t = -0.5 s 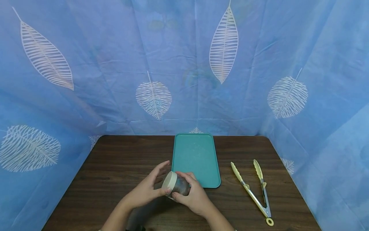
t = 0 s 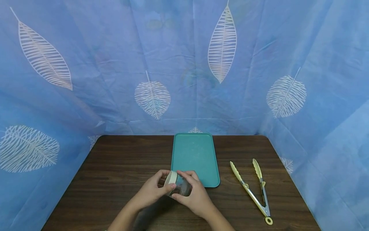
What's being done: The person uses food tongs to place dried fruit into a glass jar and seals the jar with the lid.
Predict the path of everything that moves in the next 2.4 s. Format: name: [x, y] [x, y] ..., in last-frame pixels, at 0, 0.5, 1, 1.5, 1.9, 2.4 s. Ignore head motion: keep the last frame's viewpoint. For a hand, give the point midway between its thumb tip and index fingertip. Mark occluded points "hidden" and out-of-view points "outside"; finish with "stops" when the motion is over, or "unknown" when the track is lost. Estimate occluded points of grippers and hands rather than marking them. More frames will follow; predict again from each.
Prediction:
glass jar with dried fruit: [181, 185] [184, 189] [185, 189] [186, 191] [188, 195] [190, 196]
cream jar lid: [171, 182] [172, 185] [173, 184] [181, 181] [187, 185] [190, 190]
left hand: [178, 178] [181, 182] [181, 181] [183, 182] [188, 186] [191, 191]
right hand: [178, 182] [183, 182] [184, 182] [191, 181] [196, 185] [197, 191]

